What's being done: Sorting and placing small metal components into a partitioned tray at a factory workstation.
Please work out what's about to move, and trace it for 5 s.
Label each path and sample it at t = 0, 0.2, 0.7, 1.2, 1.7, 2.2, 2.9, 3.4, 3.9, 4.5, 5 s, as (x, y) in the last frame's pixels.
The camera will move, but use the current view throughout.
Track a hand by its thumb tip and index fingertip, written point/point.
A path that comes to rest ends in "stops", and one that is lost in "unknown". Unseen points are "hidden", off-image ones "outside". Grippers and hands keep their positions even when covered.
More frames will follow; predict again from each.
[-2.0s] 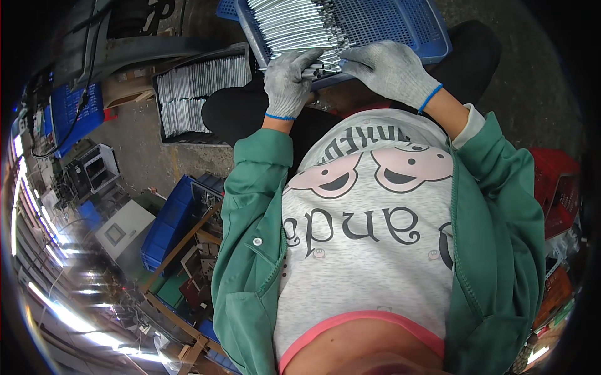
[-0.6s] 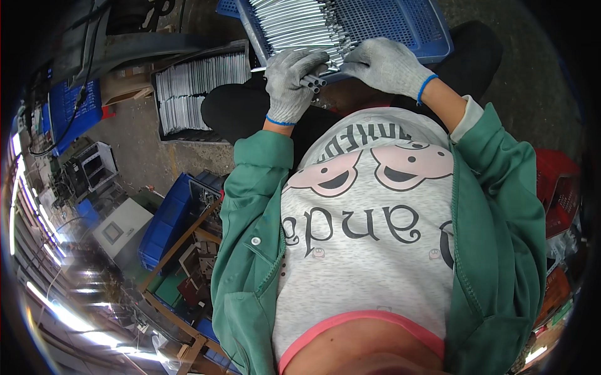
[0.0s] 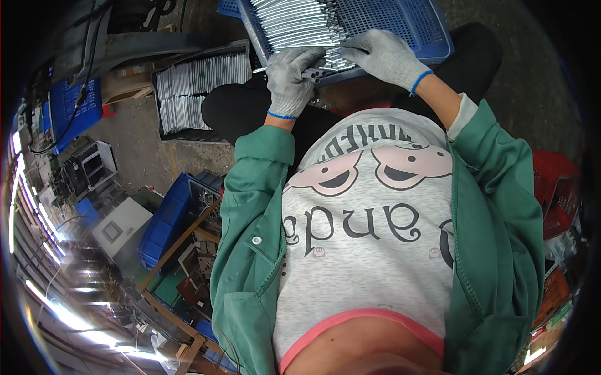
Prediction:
blue-handled hand tool: (341, 51) (352, 55) (346, 58) (350, 52) (347, 53) (345, 55) (353, 57) (348, 55) (345, 55) (344, 68) (340, 61)

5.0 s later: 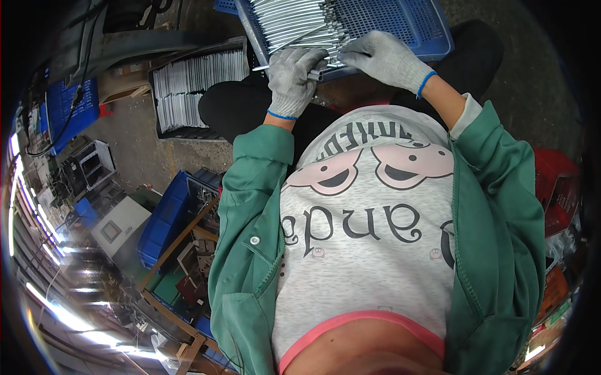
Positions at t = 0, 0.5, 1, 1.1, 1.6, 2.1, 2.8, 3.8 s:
blue-handled hand tool: (340, 57) (352, 53) (346, 54) (348, 54) (346, 54) (343, 65) (351, 48) (344, 58)
bundle of metal tubes: (313, 75) (318, 61) (324, 69) (321, 71) (317, 76) (314, 77) (312, 61) (317, 63)
right hand: (348, 61)/(350, 59) (359, 56)/(360, 51) (355, 57)/(357, 56) (358, 57)/(361, 55) (355, 56)/(357, 53) (348, 65)/(354, 60) (356, 49)/(358, 47) (352, 58)/(355, 56)

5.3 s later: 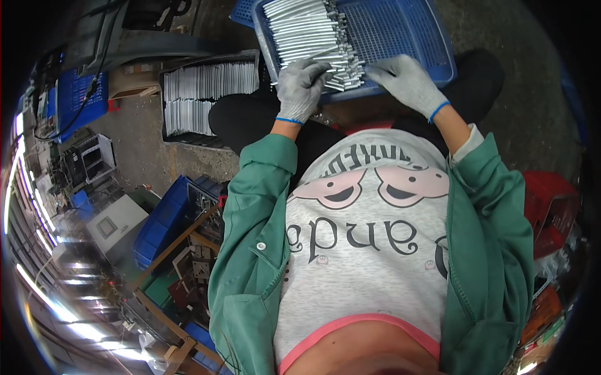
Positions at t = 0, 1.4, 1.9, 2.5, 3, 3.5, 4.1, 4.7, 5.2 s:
blue-handled hand tool: (368, 69) (350, 44) (376, 38) (405, 33) (401, 28) (408, 31) (406, 30) (399, 28) (351, 55)
left hand: (328, 77)/(328, 66) (343, 56)/(322, 18) (341, 31)/outside (243, 119)/(258, 115) (271, 91)/(270, 97) (267, 69)/(265, 74) (253, 85)/(252, 89) (287, 20)/(269, 20) (170, 70)/(175, 54)
right hand: (372, 73)/(373, 69) (339, 34)/(340, 28) (360, 24)/(358, 22) (390, 19)/(395, 14) (390, 38)/(397, 29) (392, 39)/(399, 18) (395, 40)/(401, 19) (384, 35)/(388, 15) (338, 33)/(329, 30)

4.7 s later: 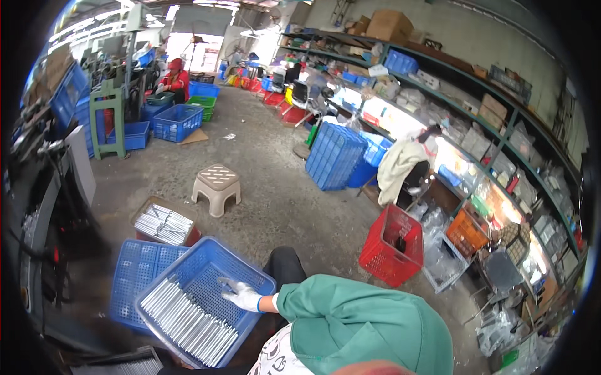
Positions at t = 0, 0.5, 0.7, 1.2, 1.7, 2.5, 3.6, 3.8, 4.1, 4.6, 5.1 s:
blue-handled hand tool: (230, 285) (222, 322) (220, 329) (238, 317) (226, 306) (232, 315) (241, 322) (243, 323) (243, 323) (245, 327) (244, 331)
bundle of metal tubes: hidden outside (173, 336) (201, 322) (204, 317) (234, 363) (224, 351) (226, 351) stops
left hand: (165, 315)/(153, 318) (118, 363)/(112, 350) (153, 324)/(142, 315) (217, 309)/(213, 301) (215, 317)/(209, 313) (241, 367)/(233, 359) (226, 352)/(220, 340) (229, 351)/(221, 339) (233, 349)/(223, 338) (236, 347)/(224, 339) (230, 351)/(223, 340)
right hand: (225, 296)/(218, 280) (206, 313)/(199, 313) (208, 316)/(204, 318) (225, 303)/(213, 309) (234, 314)/(225, 309) (239, 315)/(226, 315) (248, 320)/(241, 316) (249, 319)/(242, 316) (249, 320)/(243, 316) (248, 323)/(244, 322) (249, 326)/(242, 322)

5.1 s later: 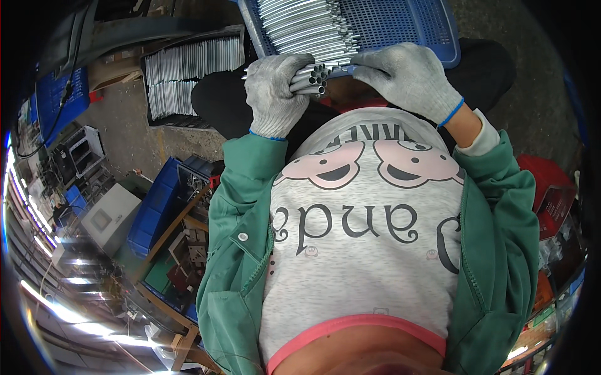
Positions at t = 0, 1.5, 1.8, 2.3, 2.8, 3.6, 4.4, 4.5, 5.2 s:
blue-handled hand tool: (353, 68) (362, 54) (356, 58) (352, 61) (353, 55) (374, 60) (372, 61) (368, 62) (353, 70)
bundle of metal tubes: (308, 80) (300, 53) (300, 63) (307, 72) (307, 75) (313, 46) (299, 56) (299, 60) (309, 75)
left hand: (312, 78)/(311, 60) (302, 61)/(301, 45) (302, 69)/(303, 53) (311, 74)/(314, 57) (312, 75)/(316, 59) (306, 51)/(306, 37) (305, 60)/(303, 56) (310, 66)/(301, 55) (310, 79)/(314, 62)

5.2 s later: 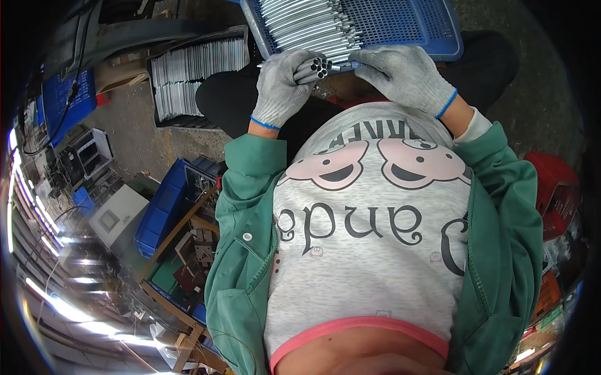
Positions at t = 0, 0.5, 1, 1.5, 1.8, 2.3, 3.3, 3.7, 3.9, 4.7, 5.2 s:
blue-handled hand tool: (355, 64) (353, 59) (354, 58) (364, 47) (372, 51) (359, 55) (355, 61) (355, 58) (368, 34) (351, 25) (351, 54)
bundle of metal tubes: (311, 70) (311, 73) (312, 75) (315, 46) (321, 42) (303, 60) (311, 73) (310, 72) (314, 55) (295, 48) (305, 60)
left hand: (312, 75)/(315, 57) (312, 77)/(317, 60) (317, 74)/(319, 59) (314, 56)/(313, 43) (312, 49)/(314, 34) (308, 67)/(306, 50) (318, 73)/(322, 58) (317, 69)/(321, 56) (312, 60)/(314, 47) (308, 53)/(302, 47) (318, 65)/(312, 57)
right hand: (365, 69)/(358, 57) (363, 66)/(365, 58) (361, 64)/(363, 56) (369, 53)/(370, 49) (375, 55)/(376, 46) (368, 60)/(366, 51) (367, 58)/(366, 58) (365, 60)/(362, 55) (367, 37)/(368, 34) (351, 28)/(355, 37) (359, 55)/(361, 47)

